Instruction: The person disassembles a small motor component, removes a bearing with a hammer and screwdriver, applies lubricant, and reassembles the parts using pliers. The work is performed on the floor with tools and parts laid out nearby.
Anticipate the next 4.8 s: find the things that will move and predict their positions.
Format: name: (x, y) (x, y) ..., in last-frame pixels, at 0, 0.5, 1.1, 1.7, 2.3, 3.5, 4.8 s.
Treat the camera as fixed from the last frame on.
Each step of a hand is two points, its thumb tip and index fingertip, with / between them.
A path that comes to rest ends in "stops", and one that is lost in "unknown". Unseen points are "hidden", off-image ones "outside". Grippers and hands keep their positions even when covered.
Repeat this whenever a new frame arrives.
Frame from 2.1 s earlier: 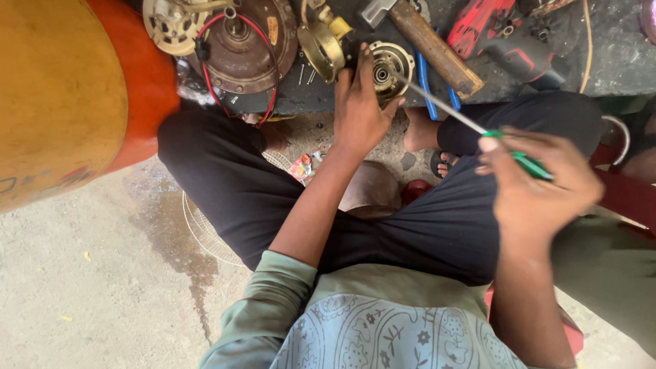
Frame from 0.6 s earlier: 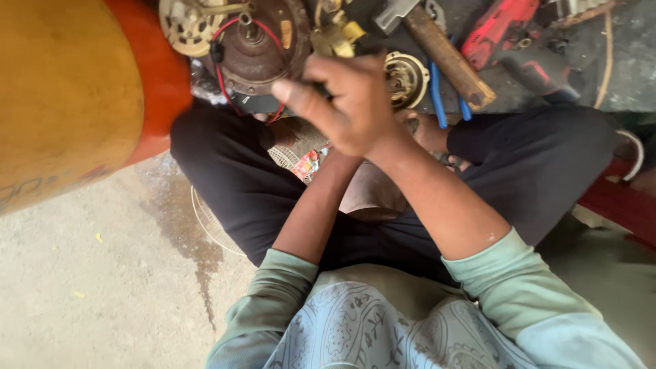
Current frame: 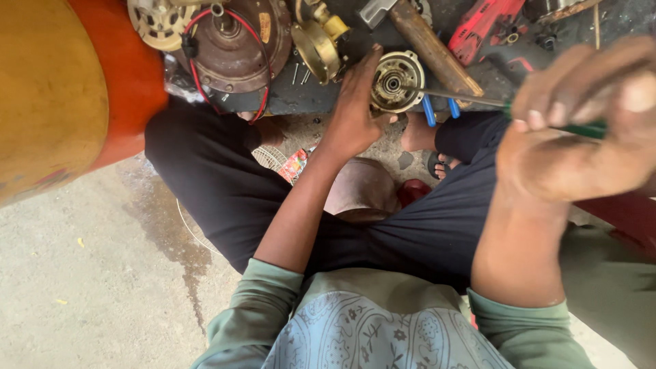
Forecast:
green-handled screwdriver: (506, 106) (438, 74) (411, 88) (448, 108) (494, 104) (526, 47) (490, 161)
brass motor end housing: (395, 82) (395, 82) (396, 82) (395, 82) (395, 84) (394, 86) (378, 100)
left hand: (390, 117)/(380, 48) (391, 119)/(386, 66) (393, 118)/(383, 57) (393, 119)/(377, 53) (388, 121)/(382, 54) (411, 119)/(389, 70) (364, 108)/(359, 116)
right hand: (607, 85)/(575, 112) (523, 33)/(505, 78) (469, 75)/(447, 102) (558, 120)/(530, 137) (625, 115)/(573, 122) (595, 72)/(596, 60) (503, 203)/(518, 187)

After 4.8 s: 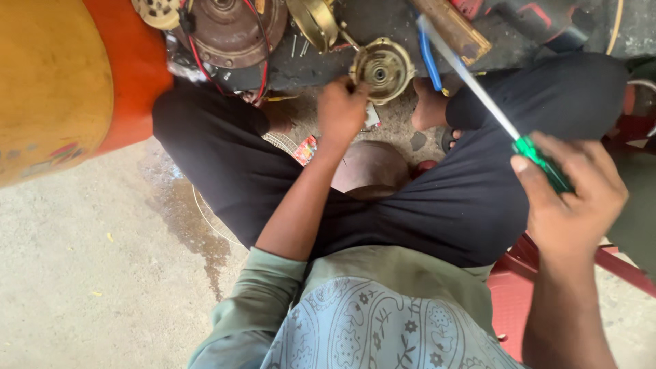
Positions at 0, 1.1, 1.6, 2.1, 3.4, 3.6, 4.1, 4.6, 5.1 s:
green-handled screwdriver: (500, 117) (466, 118) (454, 129) (562, 52) (488, 22) (477, 17) stops
silver bearing retainer ring: (380, 74) (380, 74) (371, 70) (372, 57) (313, 68) (309, 71) (310, 58) stops
small dark metal bushing: hidden hidden hidden hidden (373, 64) (373, 64) (373, 64) (375, 71) (371, 124)
left hand: (367, 79)/(364, 90) (355, 59)/(353, 47) (358, 57)/(356, 47) (356, 52)/(349, 44) (303, 70)/(306, 75) (305, 72)/(308, 78) (305, 61)/(290, 57) (373, 81)/(369, 50) (357, 126)/(368, 108)
right hand: (516, 161)/(532, 141) (489, 140)/(504, 127) (474, 153)/(494, 140) (569, 97)/(594, 77) (440, 45)/(444, 23) (393, 73)/(387, 56) (386, 64)/(385, 50) (380, 88)/(384, 69) (381, 144)/(389, 118)

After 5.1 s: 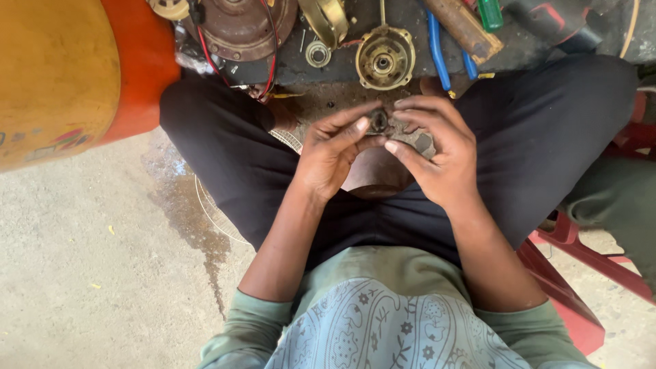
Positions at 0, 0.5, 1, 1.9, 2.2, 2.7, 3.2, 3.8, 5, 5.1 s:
small dark metal bushing: (378, 121) (377, 121) (382, 116) (397, 118) (406, 122) (406, 116) (384, 125) (386, 116) (386, 124) (382, 121)
left hand: (364, 122)/(376, 105) (367, 119)/(369, 108) (365, 113)/(368, 104) (385, 126)/(388, 112) (385, 128)/(383, 116) (382, 128)/(381, 112) (392, 144)/(390, 110) (386, 133)/(376, 104) (383, 127)/(382, 116) (379, 122)/(379, 113)
right hand: (388, 141)/(397, 115) (375, 135)/(377, 105) (385, 128)/(384, 103) (397, 122)/(396, 113) (391, 125)/(406, 121) (396, 125)/(398, 116) (385, 126)/(395, 118) (390, 120)/(393, 110) (386, 116)/(383, 109) (385, 121)/(382, 107)

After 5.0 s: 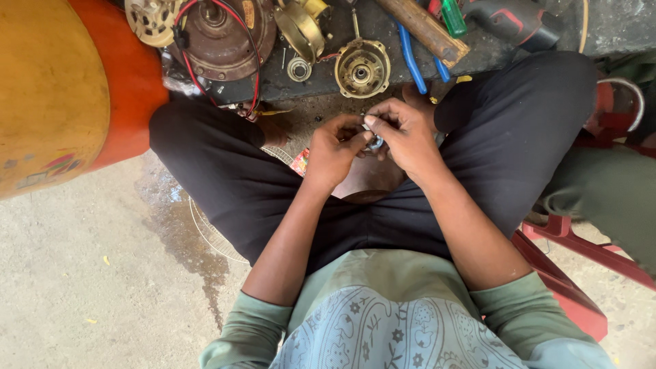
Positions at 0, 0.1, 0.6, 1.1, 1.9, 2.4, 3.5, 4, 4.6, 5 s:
small dark metal bushing: (370, 131) (366, 129) (365, 123) (363, 125) (366, 128) (385, 112) hidden hidden hidden hidden
steel motor shaft: hidden hidden hidden hidden hidden hidden hidden hidden (466, 12) (459, 43)
left hand: (368, 133)/(366, 123) (363, 129)/(362, 121) (364, 122)/(363, 125) (354, 117)/(354, 115) (360, 120)/(360, 123) (346, 109)/(363, 114) (351, 118)/(358, 124) (353, 111)/(359, 128) (357, 115)/(360, 129) (358, 115)/(360, 129)
right hand: (369, 123)/(366, 117) (369, 128)/(364, 115) (363, 129)/(362, 122) (371, 124)/(367, 110) (369, 132)/(378, 122) (379, 120)/(374, 98) unknown

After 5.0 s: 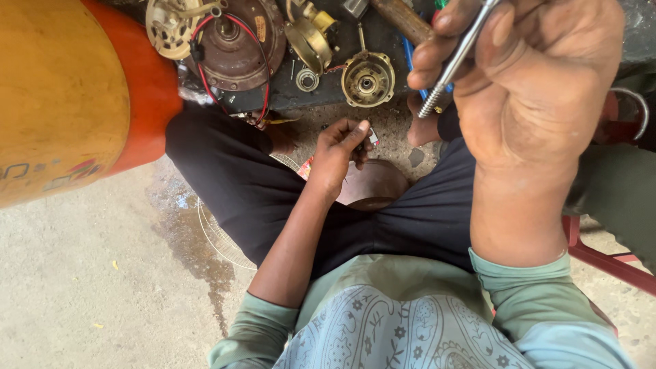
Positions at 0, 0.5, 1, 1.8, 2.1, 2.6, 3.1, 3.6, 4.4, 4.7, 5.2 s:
small dark metal bushing: hidden hidden (354, 131) (342, 127) (339, 124) (302, 118) (353, 62) (405, 33) (365, 82) stops
steel motor shaft: (458, 55) (375, 92) (355, 130) (349, 132) (346, 130) (317, 128) (360, 67) (416, 37) (434, 14) stops
left hand: (363, 123)/(366, 137) (338, 110)/(349, 115) (344, 115)/(353, 117) (329, 109)/(340, 119) (326, 107)/(338, 115) (285, 101)/(298, 107) (321, 105)/(329, 103) (344, 123)/(345, 103) (350, 108)/(351, 106) stops
right hand: (499, 26)/(489, 35) (380, 131)/(371, 116) (358, 143)/(356, 140) (364, 151)/(359, 152) (361, 151)/(358, 149) (383, 155)/(376, 151) (391, 105)/(391, 115) (462, 35)/(461, 57) (371, 94)/(374, 75) (370, 93)/(370, 78) (369, 79)/(379, 68)

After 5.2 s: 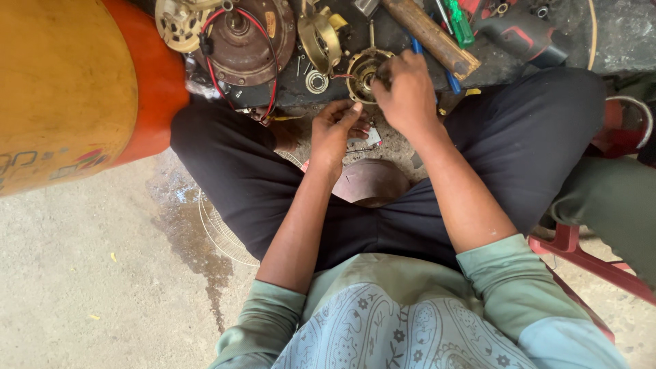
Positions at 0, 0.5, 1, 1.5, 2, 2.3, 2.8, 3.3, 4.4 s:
left hand: (358, 105)/(359, 105) (358, 105)/(361, 105) (359, 104)/(361, 106) (358, 104)/(361, 105) (357, 105)/(361, 105) (358, 104)/(360, 105) (357, 116)/(358, 121) (341, 122)/(341, 124) (342, 146)/(341, 146)
right hand: (377, 78)/(387, 68) (411, 71)/(405, 57) (379, 89)/(377, 83) (380, 86)/(376, 83) (393, 80)/(382, 74) (386, 86)/(379, 80) (428, 52)/(436, 45) (364, 140)/(365, 136) (363, 119)/(365, 119)

